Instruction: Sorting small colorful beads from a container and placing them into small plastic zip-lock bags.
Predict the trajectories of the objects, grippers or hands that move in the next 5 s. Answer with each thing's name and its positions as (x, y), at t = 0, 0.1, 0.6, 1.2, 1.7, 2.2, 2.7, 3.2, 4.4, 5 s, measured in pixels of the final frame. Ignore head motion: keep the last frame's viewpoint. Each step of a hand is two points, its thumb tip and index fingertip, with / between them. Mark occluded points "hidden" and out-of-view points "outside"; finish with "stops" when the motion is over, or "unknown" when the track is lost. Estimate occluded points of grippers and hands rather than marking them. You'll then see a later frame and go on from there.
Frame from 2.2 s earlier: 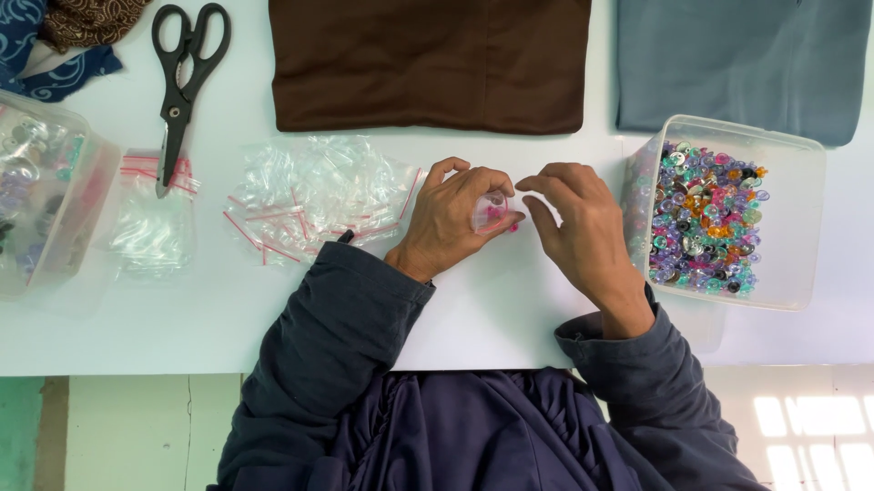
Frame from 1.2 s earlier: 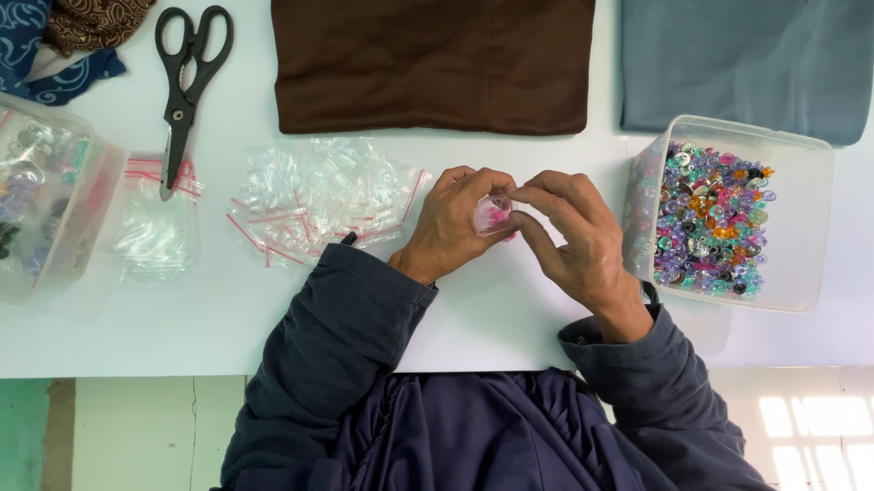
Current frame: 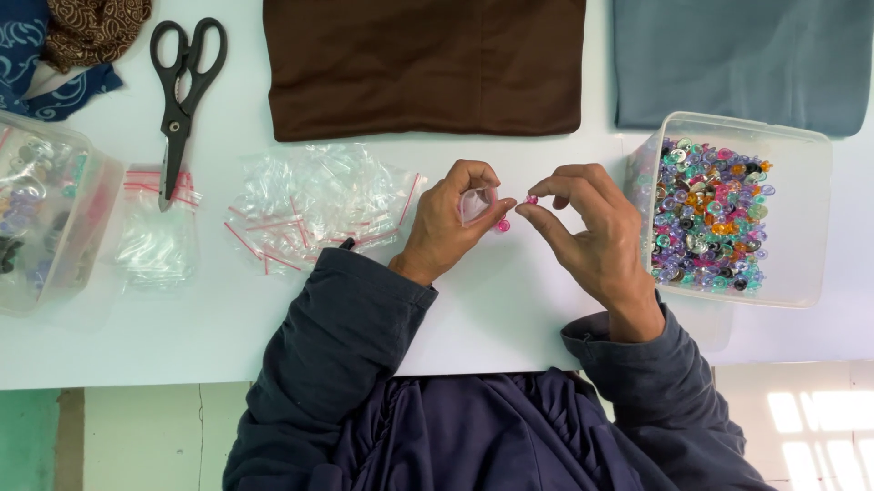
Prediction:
small clear zip-lock bag: (474, 206) (488, 210) (437, 181) (473, 202) (454, 193) (468, 200) (477, 211) (438, 174) (423, 170) (470, 201)
pink bead: (503, 226) (503, 226) (503, 226) (530, 189) hidden hidden hidden hidden hidden hidden
pink bead: (493, 220) (493, 220) (493, 220) (493, 220) (493, 220) (515, 199) hidden hidden hidden hidden
pink bead: (482, 215) (482, 215) (482, 215) (482, 215) (482, 215) (482, 215) (482, 215) (482, 215) (482, 215) (514, 195)
left hand: (516, 209)/(497, 189) (520, 218)/(509, 195) (486, 172)/(460, 153) (514, 205)/(499, 186) (502, 192)/(479, 168) (506, 199)/(492, 180) (511, 213)/(501, 191) (485, 172)/(461, 152) (471, 162)/(445, 143) (509, 204)/(493, 184)
right hand: (522, 205)/(532, 194) (515, 214)/(528, 198) (514, 214)/(518, 199) (523, 196)/(531, 181) (525, 187)/(514, 174) (518, 203)/(513, 189) (503, 213)/(492, 204) (498, 230)/(492, 216) (471, 229)/(467, 206) (514, 199)/(511, 199)

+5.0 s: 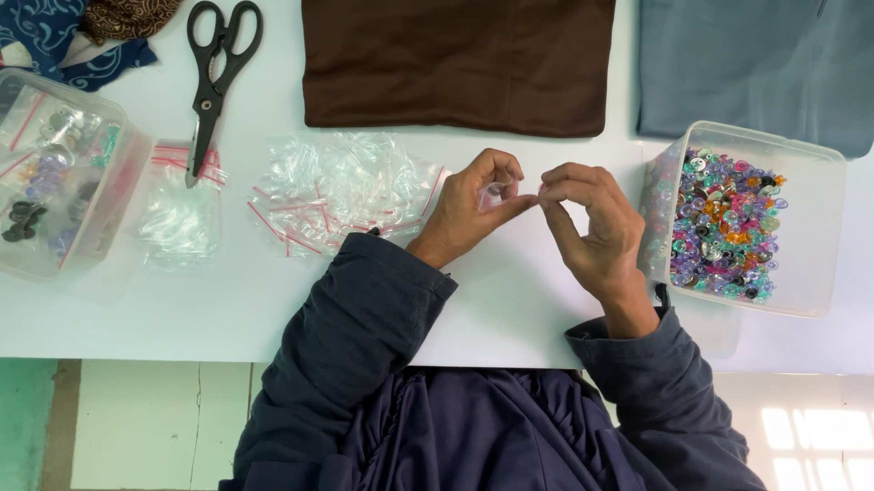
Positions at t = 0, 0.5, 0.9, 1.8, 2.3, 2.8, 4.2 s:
small clear zip-lock bag: (497, 194) (504, 206) (524, 208) (543, 182) (540, 187) (522, 152) (540, 164)
left hand: (535, 199)/(521, 179) (542, 220)/(534, 190) (549, 236)/(549, 163) (490, 148)/(506, 145) (533, 189)/(522, 146) (522, 175)/(524, 171) (534, 189)/(526, 188)
right hand: (543, 193)/(542, 192) (517, 210)/(516, 203) (543, 209)/(552, 204) (561, 182)/(567, 181) (550, 186)/(554, 187) (556, 186)/(577, 146) (527, 201)/(535, 198)

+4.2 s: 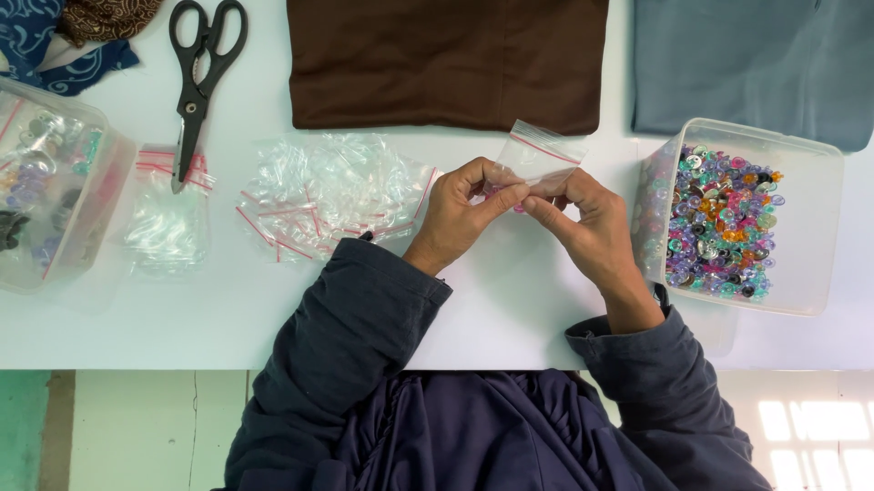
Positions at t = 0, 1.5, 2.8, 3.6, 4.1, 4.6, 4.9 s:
small clear zip-lock bag: (533, 164) (546, 172) (528, 169) (522, 164) (529, 163) (531, 176) (547, 182)
left hand: (526, 189)/(519, 189) (533, 189)/(528, 195) (543, 199)/(530, 209) (537, 196)/(527, 201) (535, 177)/(526, 199) (541, 197)/(535, 195) (546, 221)/(538, 212)
right hand: (519, 202)/(528, 198) (538, 186)/(534, 181) (546, 184)/(542, 176) (536, 204)/(536, 200) (547, 183)/(544, 191) (545, 181)/(542, 186) (539, 193)/(535, 193)

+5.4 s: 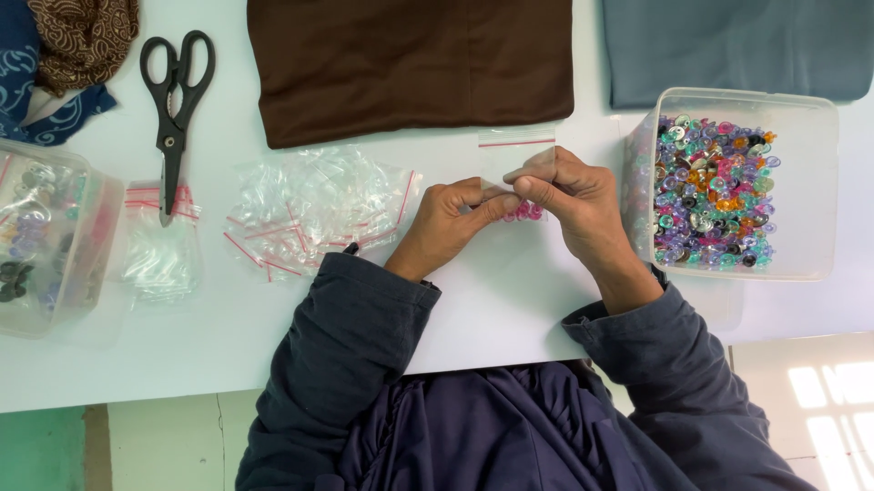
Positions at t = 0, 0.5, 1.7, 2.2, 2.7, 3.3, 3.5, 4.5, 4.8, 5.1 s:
small clear zip-lock bag: (516, 173) (529, 163) (503, 179) (482, 172) (469, 169) (482, 160) (499, 149) (502, 145) (512, 160) (496, 170)
left hand: (524, 202)/(516, 217) (529, 215)/(520, 206) (527, 210)/(509, 209) (519, 196)/(516, 187) (499, 174)/(505, 168) (492, 166)/(504, 160) (499, 179)/(501, 164) (498, 183)/(490, 176) (508, 190)/(500, 182) (506, 188)/(501, 178)
right hand: (519, 181)/(517, 183) (525, 177)/(520, 173) (502, 192)/(500, 184) (509, 181)/(507, 158) (501, 181)/(500, 172) (491, 190)/(490, 181) (502, 177)/(501, 173) (514, 166)/(512, 164) (513, 174)/(514, 167) (509, 177)/(511, 167)

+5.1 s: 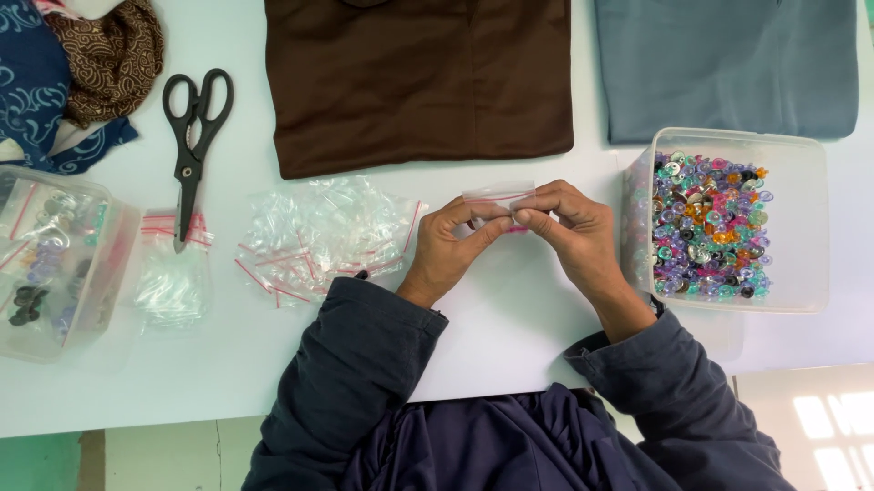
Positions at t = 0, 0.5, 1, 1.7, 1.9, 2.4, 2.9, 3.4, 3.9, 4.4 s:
left hand: (511, 225)/(507, 215) (517, 226)/(512, 224) (508, 221)/(506, 213) (506, 219)/(504, 207) (490, 204)/(494, 199) (479, 193)/(484, 193) (497, 207)/(497, 205) (506, 213)/(503, 217) (511, 217)/(510, 219) (497, 210)/(500, 201)
right hand: (514, 214)/(516, 205) (515, 213)/(519, 202) (515, 209)/(518, 200) (513, 210)/(514, 205) (515, 209)/(515, 204) (509, 211)/(509, 207) (526, 196)/(518, 203) (527, 196)/(519, 204) (521, 199)/(520, 187) (525, 197)/(520, 193)

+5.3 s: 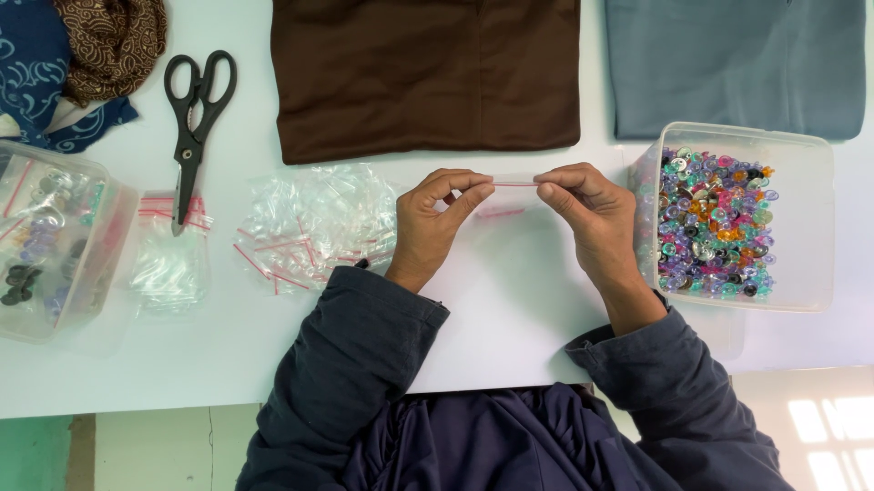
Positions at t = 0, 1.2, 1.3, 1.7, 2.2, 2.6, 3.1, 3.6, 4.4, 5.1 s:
small clear zip-lock bag: (509, 194) (515, 198) (515, 198) (516, 201) (520, 205) (520, 209) (523, 210) (517, 216) (514, 218) (508, 212)
left hand: (488, 185)/(487, 181) (495, 194)/(492, 192) (496, 195)/(493, 193) (499, 197)/(496, 191) (508, 204)/(506, 199) (510, 208)/(509, 203) (513, 209)/(512, 202) (514, 211)/(513, 206) (511, 209)/(511, 209) (503, 204)/(503, 204)
right hand: (540, 185)/(541, 178) (539, 184)/(541, 185) (541, 184)/(541, 186) (539, 190)/(539, 192) (539, 192)/(533, 195) (539, 194)/(526, 205) (544, 191)/(525, 206) (527, 202)/(521, 213) (529, 199)/(521, 221) (512, 212)/(516, 211)

